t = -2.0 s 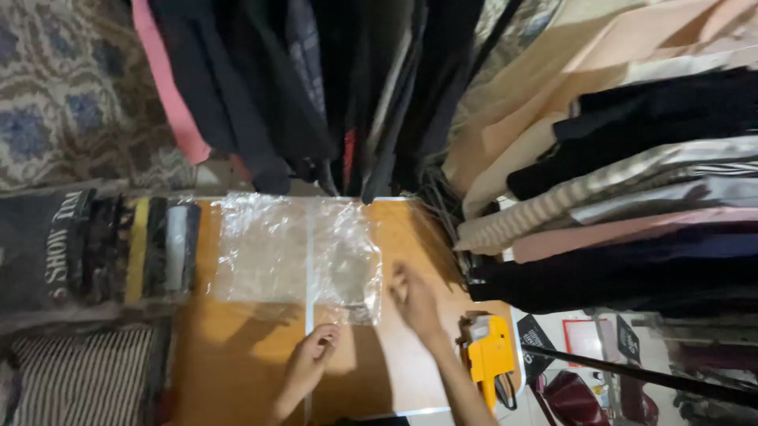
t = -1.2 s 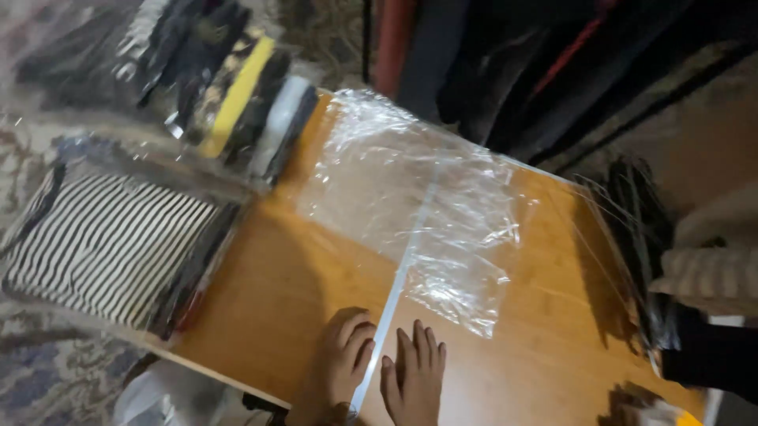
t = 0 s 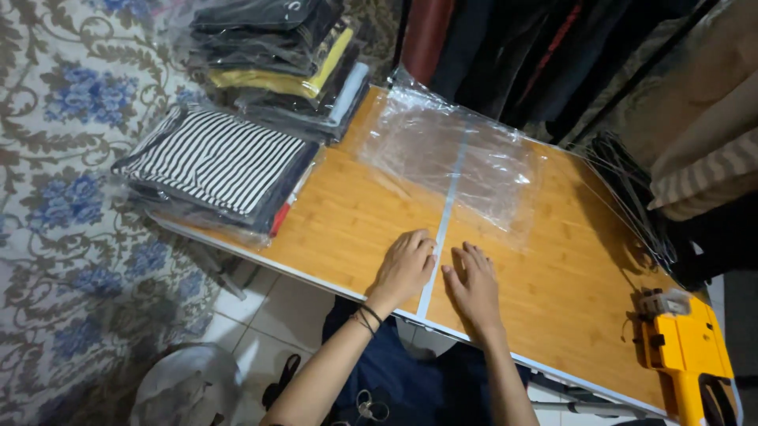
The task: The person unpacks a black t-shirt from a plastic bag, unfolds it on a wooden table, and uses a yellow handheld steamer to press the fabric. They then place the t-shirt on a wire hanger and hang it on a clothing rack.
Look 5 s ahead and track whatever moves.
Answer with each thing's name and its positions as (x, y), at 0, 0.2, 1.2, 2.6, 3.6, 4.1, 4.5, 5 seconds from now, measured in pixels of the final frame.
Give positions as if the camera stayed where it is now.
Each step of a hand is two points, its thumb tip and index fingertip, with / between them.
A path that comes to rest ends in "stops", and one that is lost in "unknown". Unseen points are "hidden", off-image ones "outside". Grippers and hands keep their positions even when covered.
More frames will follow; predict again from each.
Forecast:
black t-shirt with white lettering: (258, 14) (258, 14) (258, 14) (258, 14) (258, 14) (258, 14) (271, 16) (356, 30)
clear plastic bag with pink strip: (251, 14) (251, 14) (251, 14) (251, 14) (251, 14) (251, 14) (257, 16) (337, 30)
left hand: (435, 257)/(433, 246) (435, 257)/(432, 246) (433, 261)/(432, 248) (432, 268)/(430, 256) (428, 257)/(430, 250) (332, 93)/(322, 67) (307, 29)/outside (327, 25)/(330, 27)
right hand: (445, 268)/(456, 250) (445, 267)/(456, 251) (447, 272)/(455, 257) (446, 275)/(454, 261) (445, 278)/(451, 263) (409, 214)/(410, 190) (389, 172)/(395, 141) (435, 85)/(379, 90)

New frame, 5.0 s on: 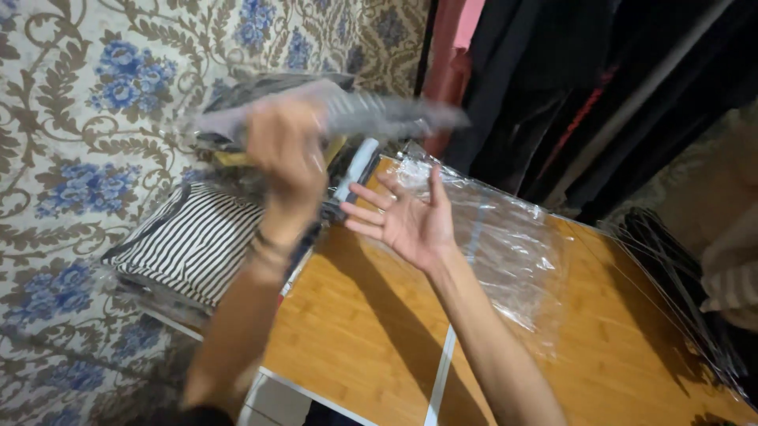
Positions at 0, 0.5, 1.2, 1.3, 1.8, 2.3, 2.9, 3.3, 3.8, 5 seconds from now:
black t-shirt with white lettering: (349, 115) (473, 323) (491, 370) (485, 367) (476, 376) (477, 374) (482, 387) (509, 401) (523, 399) (504, 396)
clear plastic bag with pink strip: (332, 115) (461, 321) (473, 362) (468, 362) (461, 373) (465, 372) (468, 384) (501, 401) (511, 400) (493, 393)
left hand: (311, 120)/(316, 121) outside/(498, 413) (381, 324)/(386, 314) (372, 322)/(378, 315) (375, 335)/(379, 332) (380, 334)/(376, 344) (381, 333)/(387, 319) (413, 378)/(422, 347) (426, 390)/(427, 358) (397, 369)/(398, 352)
right hand: (428, 168)/(373, 170) (516, 287)/(489, 284) (556, 351)/(529, 352) (574, 338)/(529, 336) (467, 409)/(491, 355) outside/(454, 368) outside/(464, 387) outside/(511, 394) (436, 383)/(441, 388) (487, 385)/(490, 399)

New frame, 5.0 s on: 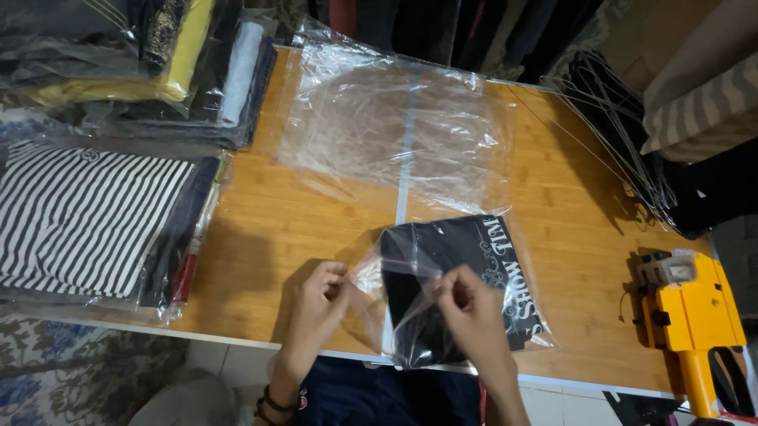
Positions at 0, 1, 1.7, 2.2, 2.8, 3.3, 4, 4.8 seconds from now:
black t-shirt with white lettering: (456, 290) (453, 292) (451, 292) (456, 291) (355, 284) (310, 274) (302, 277) (302, 277)
clear plastic bag with pink strip: (445, 290) (434, 294) (433, 295) (438, 294) (450, 288) (514, 276) (495, 228) (507, 224)
left hand: (351, 287)/(349, 270) (361, 305)/(346, 309) (407, 285)/(386, 275) (426, 284)/(394, 241) (309, 270)/(293, 234) (259, 261)/(240, 233) (403, 253)/(416, 228) (397, 222)/(397, 208)
right hand: (441, 281)/(446, 293) (490, 283)/(498, 280) (514, 280)/(522, 263) (509, 287)/(521, 264) (553, 278)/(558, 268) (630, 279)/(639, 267) (576, 198)/(590, 170) (437, 279)/(436, 261)

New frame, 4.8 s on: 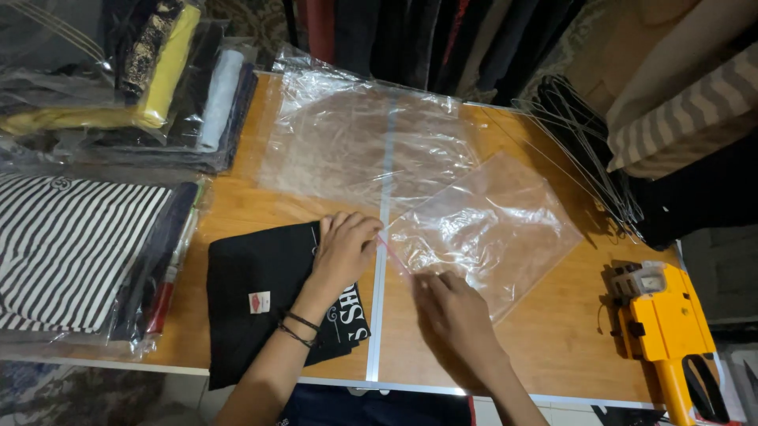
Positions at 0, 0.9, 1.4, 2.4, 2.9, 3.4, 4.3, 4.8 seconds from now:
clear plastic bag with pink strip: (486, 239) (486, 246) (486, 247) (491, 259) (491, 259) (491, 264) (501, 267) (488, 263)
left hand: (379, 240)/(378, 227) (384, 239)/(380, 227) (386, 223)/(374, 201) (404, 198)/(407, 169) (414, 205)/(424, 189) (391, 254)/(394, 232) (396, 251)/(385, 247) (400, 228)/(400, 230)
right hand: (420, 296)/(419, 278) (392, 276)/(394, 257) (391, 278)/(392, 257) (398, 289)/(400, 273) (397, 306)/(398, 279) (392, 294)/(395, 276) (401, 289)/(409, 269) (410, 225)/(405, 222)

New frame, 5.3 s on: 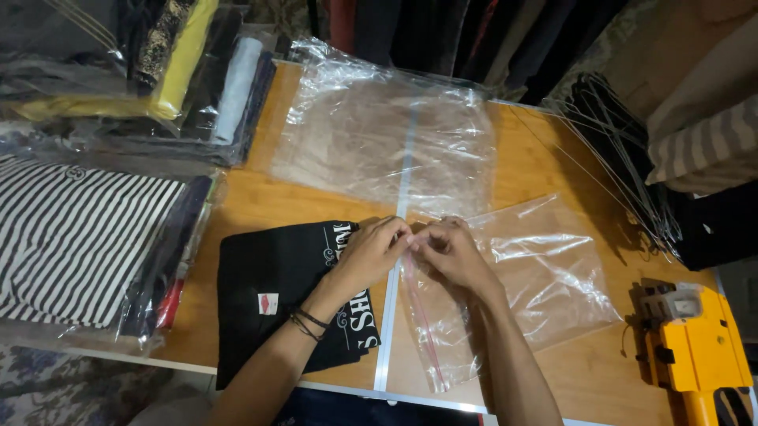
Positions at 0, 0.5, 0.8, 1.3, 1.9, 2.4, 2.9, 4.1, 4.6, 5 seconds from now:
clear plastic bag with pink strip: (503, 284) (498, 285) (481, 258) (434, 245) (355, 171) (365, 318) (398, 328) (430, 302) (431, 303) (435, 307)
left hand: (411, 236)/(405, 236) (398, 221)/(396, 221) (385, 211)/(388, 212) (375, 194)/(428, 219) (366, 244)/(363, 168) (185, 342)/(197, 335) (419, 223)/(417, 216) (407, 192)/(404, 195) stops
right hand: (416, 245)/(415, 246) (410, 238)/(420, 215) (411, 289)/(438, 250) (453, 322)/(441, 304) (503, 249)/(449, 251) (485, 252)/(476, 255) (455, 242)/(448, 242) (409, 200)/(412, 198) (417, 203)/(415, 201) (415, 205)/(415, 203)

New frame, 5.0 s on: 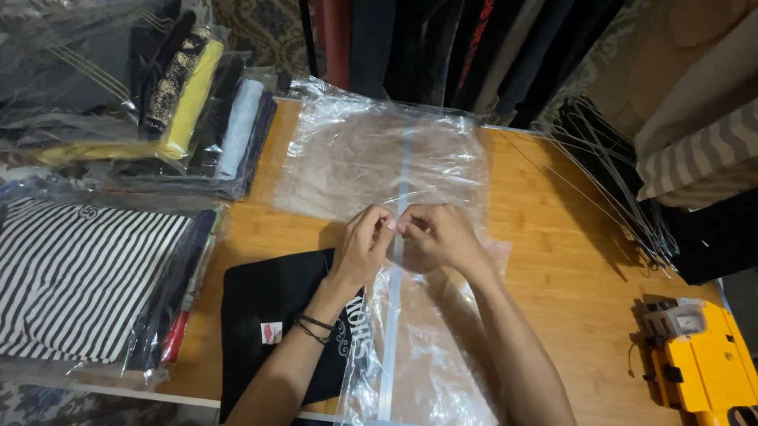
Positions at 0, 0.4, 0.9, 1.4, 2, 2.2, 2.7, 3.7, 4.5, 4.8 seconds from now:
clear plastic bag with pink strip: (424, 329) (420, 329) (412, 329) (409, 325) (418, 331) (417, 331) (410, 327) (406, 323) (406, 323) (403, 283)
left hand: (391, 219)/(389, 221) (383, 215)/(379, 217) (391, 223)/(390, 222) (388, 225)/(390, 225) (397, 235)/(390, 234) (397, 236)/(389, 232) (394, 232)/(385, 222) (397, 235)/(393, 233) (399, 235)/(393, 237) (329, 195)/(330, 197)
right hand: (401, 228)/(402, 226) (413, 231)/(416, 229) (414, 229)/(410, 226) (424, 230)/(425, 230) (420, 233)/(419, 230) (417, 233)/(422, 230) (415, 224)/(418, 220) (407, 240)/(412, 233) (427, 228)/(422, 223) (451, 240)/(459, 215)

